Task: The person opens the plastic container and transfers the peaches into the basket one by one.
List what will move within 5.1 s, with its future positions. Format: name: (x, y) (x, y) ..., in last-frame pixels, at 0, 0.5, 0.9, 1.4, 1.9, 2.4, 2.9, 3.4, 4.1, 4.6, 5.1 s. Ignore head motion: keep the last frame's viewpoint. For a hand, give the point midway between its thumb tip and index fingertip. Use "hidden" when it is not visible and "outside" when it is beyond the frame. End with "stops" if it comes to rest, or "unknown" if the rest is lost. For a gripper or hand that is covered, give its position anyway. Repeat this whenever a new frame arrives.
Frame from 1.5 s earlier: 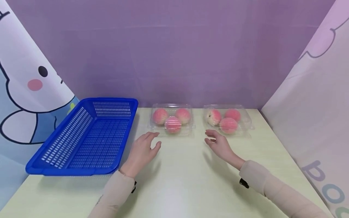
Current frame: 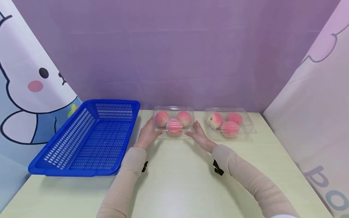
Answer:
left hand: (157, 123) (158, 124) (158, 123) (162, 124) (162, 123) (161, 124) (163, 122) (176, 125) (185, 124) (189, 126) (190, 126)

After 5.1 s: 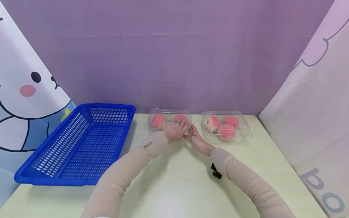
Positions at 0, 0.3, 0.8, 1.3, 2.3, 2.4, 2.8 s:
left hand: (185, 129) (185, 128) (185, 128) (185, 129) (182, 122) (181, 123) (183, 120)

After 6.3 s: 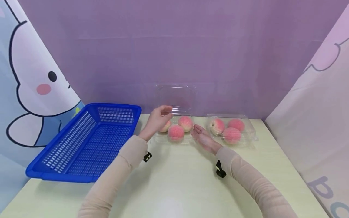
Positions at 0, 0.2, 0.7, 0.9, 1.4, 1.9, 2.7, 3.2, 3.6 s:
pink and cream peach: (165, 125) (165, 125) (165, 125) (164, 124) (166, 123) (167, 124) (167, 122) (167, 113) (171, 109)
left hand: (171, 112) (167, 112) (163, 117) (164, 120) (170, 123) (172, 124) (170, 122) (170, 114) (173, 109)

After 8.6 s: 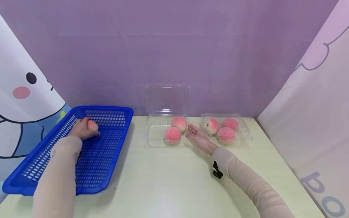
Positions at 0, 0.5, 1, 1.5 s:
pink and cream peach: (92, 127) (86, 132) stops
left hand: (92, 125) (97, 116) (113, 114) (139, 120)

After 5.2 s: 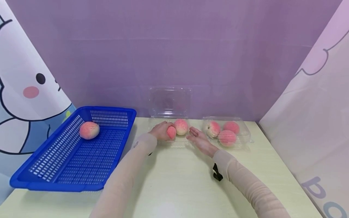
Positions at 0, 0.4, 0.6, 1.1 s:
pink peach: (170, 132) (170, 130) (170, 128) (172, 120)
left hand: (173, 133) (173, 132) (172, 129) (174, 122)

